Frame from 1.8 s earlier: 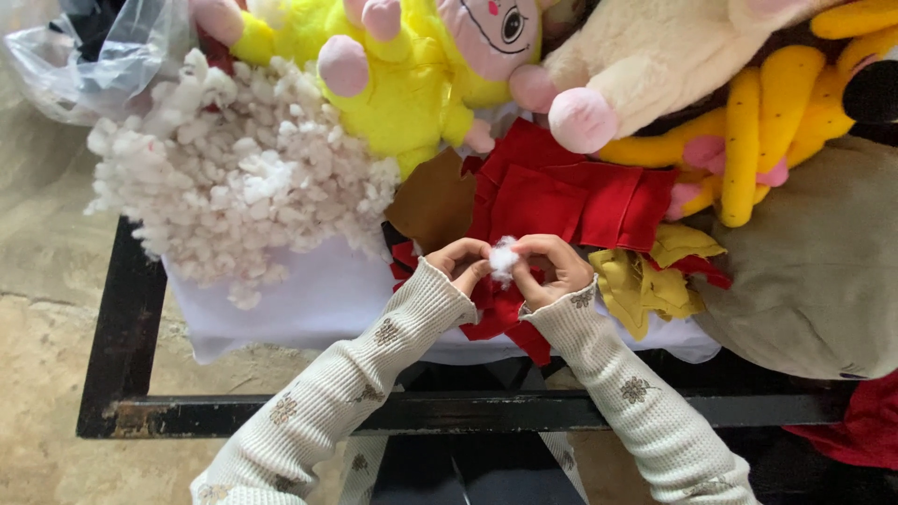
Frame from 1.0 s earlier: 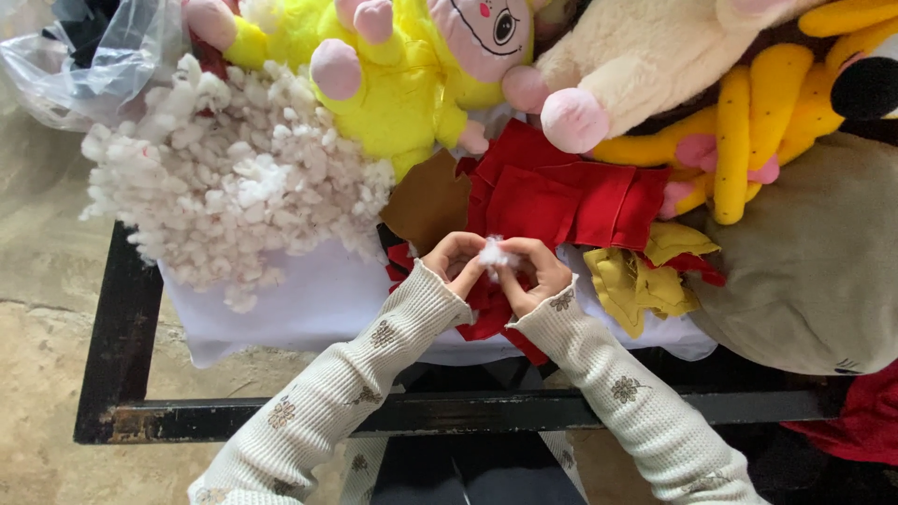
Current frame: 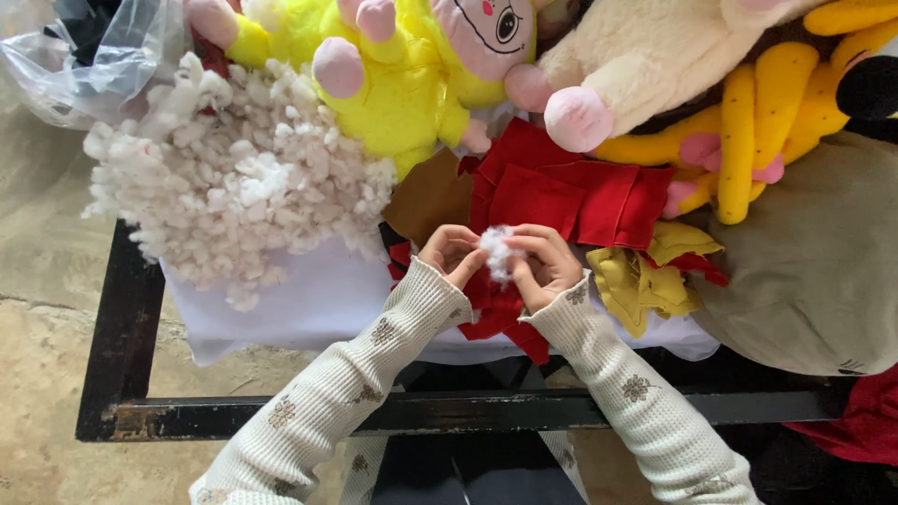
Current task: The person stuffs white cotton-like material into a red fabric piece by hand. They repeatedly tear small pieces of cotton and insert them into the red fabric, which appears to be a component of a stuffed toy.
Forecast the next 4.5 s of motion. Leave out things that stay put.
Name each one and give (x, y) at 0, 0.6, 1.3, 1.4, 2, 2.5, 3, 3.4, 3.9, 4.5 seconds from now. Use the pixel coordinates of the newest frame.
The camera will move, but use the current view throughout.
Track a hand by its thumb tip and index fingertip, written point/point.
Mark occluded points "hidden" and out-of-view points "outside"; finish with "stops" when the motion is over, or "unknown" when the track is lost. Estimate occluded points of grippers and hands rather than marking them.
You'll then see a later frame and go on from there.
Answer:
red fabric pouch: (535, 206) (535, 206) (535, 206) (535, 206) (492, 236) (500, 209) (503, 212) (500, 218) (488, 220) (506, 215)
white cotton tuft: (498, 251) (514, 253) (582, 219) (576, 223) (558, 229) (534, 245) (520, 266) (522, 262) (486, 291) (531, 250)
small white cotton tuft: hidden hidden (510, 271) (489, 273) stops
left hand: (487, 249)/(479, 235) (498, 268)/(496, 257) (491, 276)/(509, 268) (495, 277)/(506, 260) (446, 232)/(437, 220) (490, 258)/(442, 213) (500, 265)/(493, 238) (490, 257)/(485, 249) (489, 269)/(476, 262) (488, 259)/(484, 255)
right hand: (511, 255)/(506, 242) (529, 241)/(531, 229) (586, 219)/(590, 213) (582, 222)/(587, 211) (557, 237)/(583, 200) (549, 225)/(536, 233) (527, 264)/(515, 254) (525, 262)/(512, 238) (485, 295)/(491, 272) (534, 252)/(551, 247)

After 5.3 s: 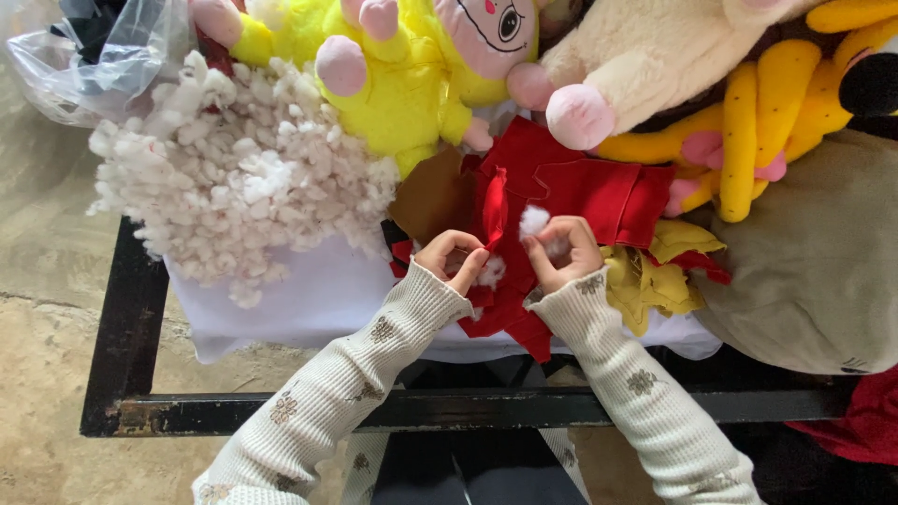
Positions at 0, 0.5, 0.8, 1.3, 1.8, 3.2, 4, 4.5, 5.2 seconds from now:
white cotton tuft: (535, 223) (515, 226) (515, 218) (532, 229) (521, 239) (510, 261) (501, 240) (486, 247) hidden
left hand: (481, 249)/(483, 244) (483, 250)/(483, 247) (482, 249)/(482, 247) (485, 254)/(487, 250) (488, 265)/(488, 256) (501, 272)/(501, 265) (488, 255)/(486, 252) (473, 244)/(470, 242) (486, 255)/(474, 226)
right hand: (526, 241)/(539, 241) (529, 255)/(511, 243) (536, 274)/(499, 245) (542, 258)/(525, 230) (504, 258)/(506, 256) (510, 259)/(523, 265) (496, 271)/(485, 250) (503, 275)/(485, 255) (517, 252)/(513, 253)

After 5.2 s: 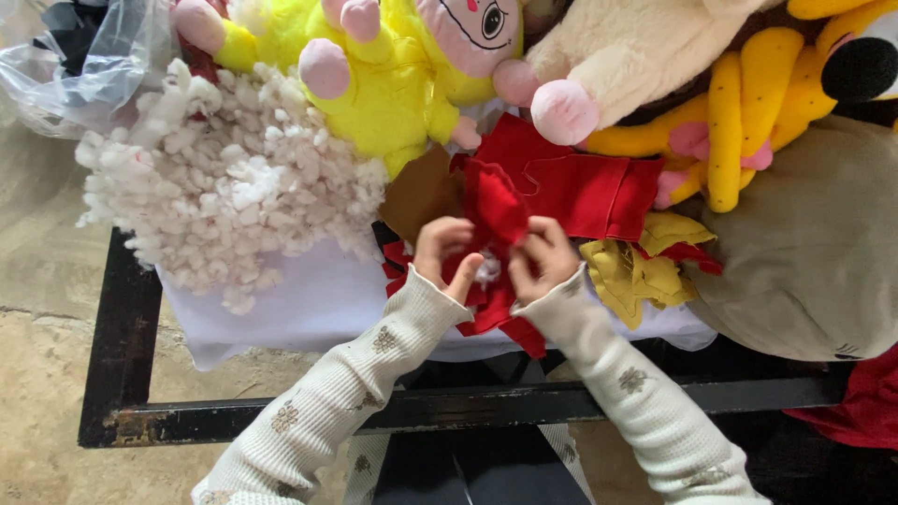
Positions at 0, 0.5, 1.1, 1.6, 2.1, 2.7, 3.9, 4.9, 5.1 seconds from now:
red fabric pouch: (495, 205) (474, 235) (473, 230) (482, 239) (476, 226) (478, 238) (451, 222) (474, 241) (476, 242)
white cotton tuft: hidden hidden hidden hidden hidden hidden (583, 207) (523, 261) (524, 256)
left hand: (479, 252)/(465, 224) (481, 249)/(463, 222) (483, 251)/(470, 228) (485, 255)/(476, 233) (480, 245)/(464, 233) (502, 247)/(487, 235) (436, 221)/(444, 225) (485, 249)/(479, 233) (486, 251)/(480, 234)
right hand: (510, 249)/(506, 249) (487, 280)/(490, 262) (485, 279)/(489, 243) (495, 272)/(506, 276) (500, 259)/(503, 225) (502, 269)/(493, 252) (588, 209)/(597, 207) (515, 257)/(522, 258) (511, 259)/(534, 247)

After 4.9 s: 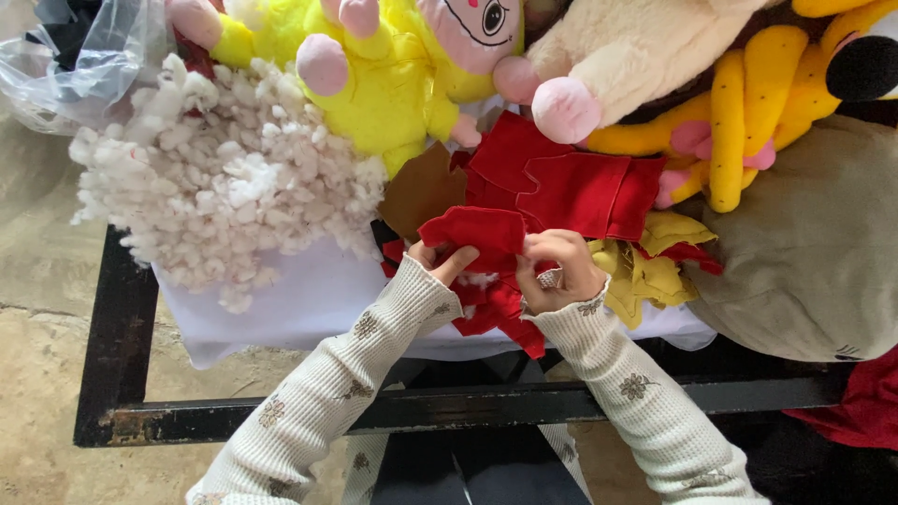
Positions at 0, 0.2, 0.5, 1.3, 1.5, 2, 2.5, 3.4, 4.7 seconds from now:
white cotton tuft: (525, 260) (526, 254) (527, 246) (531, 224) (533, 232) hidden hidden hidden hidden
left hand: (486, 247)/(480, 230) (488, 249)/(482, 231) (481, 243)/(477, 229) (493, 248)/(484, 231) (493, 248)/(481, 230) (481, 240)/(474, 232) (486, 241)/(478, 233) (467, 225)/(461, 219) (482, 235)/(472, 223)
right hand: (517, 255)/(524, 256) (512, 257)/(536, 245) (514, 259)/(527, 234) (506, 253)/(536, 224) (511, 251)/(539, 228) (502, 258)/(522, 232) (495, 259)/(511, 249) (512, 256)/(540, 231) (497, 268)/(503, 259)

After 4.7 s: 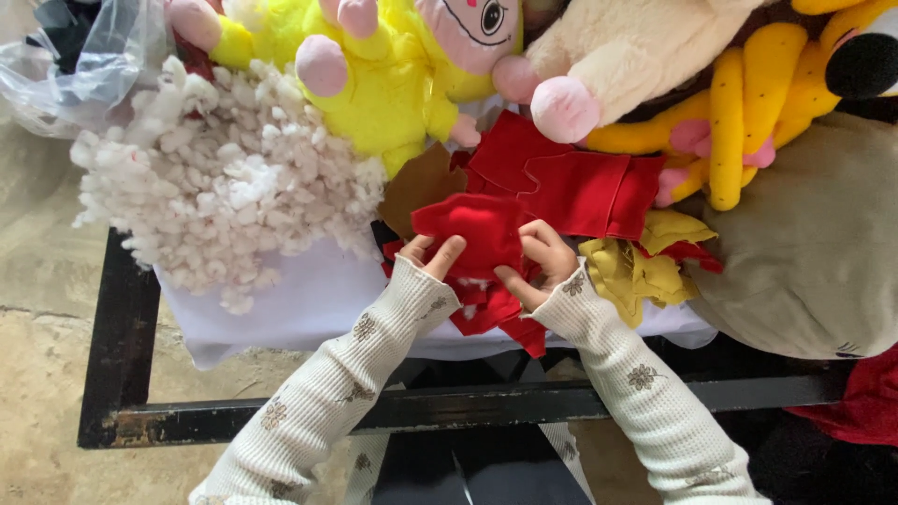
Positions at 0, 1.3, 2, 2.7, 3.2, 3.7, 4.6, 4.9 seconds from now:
red fabric pouch: (471, 234) (434, 208) (468, 206) stops
small white cotton tuft: (473, 283) (487, 255) (517, 240) (483, 257) (488, 260) (492, 265) (489, 268) (498, 261)
left hand: (480, 235)/(470, 223) (419, 217)/(423, 222) (488, 264)/(453, 205) (475, 259)/(484, 247) (491, 269)/(491, 250) (488, 268)/(486, 262) (488, 268)/(488, 259) (496, 264)/(494, 260)
right hand: (495, 268)/(501, 259) (498, 254)/(494, 246) (520, 248)/(537, 220) (490, 268)/(496, 258) (492, 263)/(494, 242) (502, 262)/(502, 254) (493, 267)/(491, 258) (506, 260)/(504, 251)

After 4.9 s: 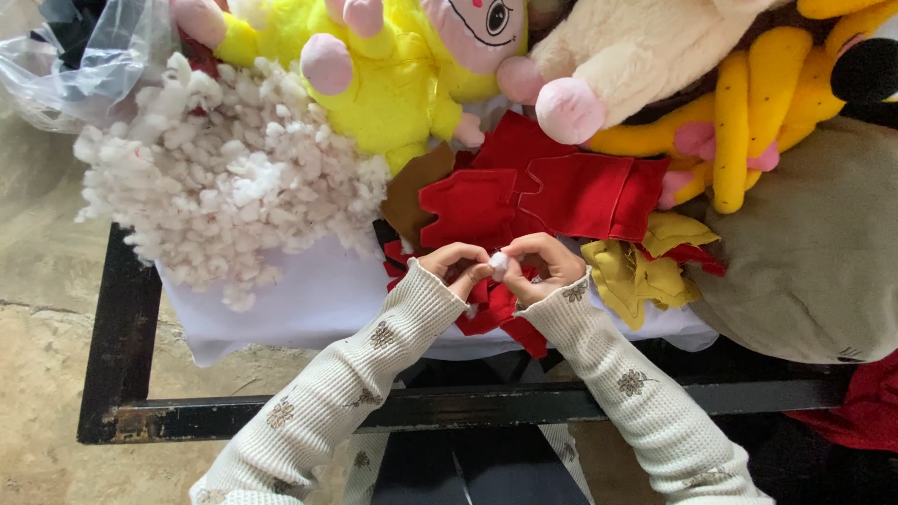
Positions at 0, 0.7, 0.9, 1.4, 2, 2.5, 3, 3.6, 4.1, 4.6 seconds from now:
left hand: (496, 265)/(494, 261) (486, 259)/(484, 246) (493, 266)/(490, 257) (484, 259)/(488, 247) (484, 260)/(480, 240) (476, 251)/(484, 246) (490, 267)/(490, 261) (482, 257)/(485, 255) (477, 262)/(468, 238) (483, 263)/(482, 253)
right hand: (506, 261)/(504, 252) (491, 271)/(490, 256) (507, 263)/(505, 254) (497, 266)/(494, 248) (523, 243)/(518, 231) (495, 265)/(504, 238) (517, 249)/(519, 241) (512, 252)/(513, 240) (488, 271)/(486, 251) (492, 265)/(497, 246)

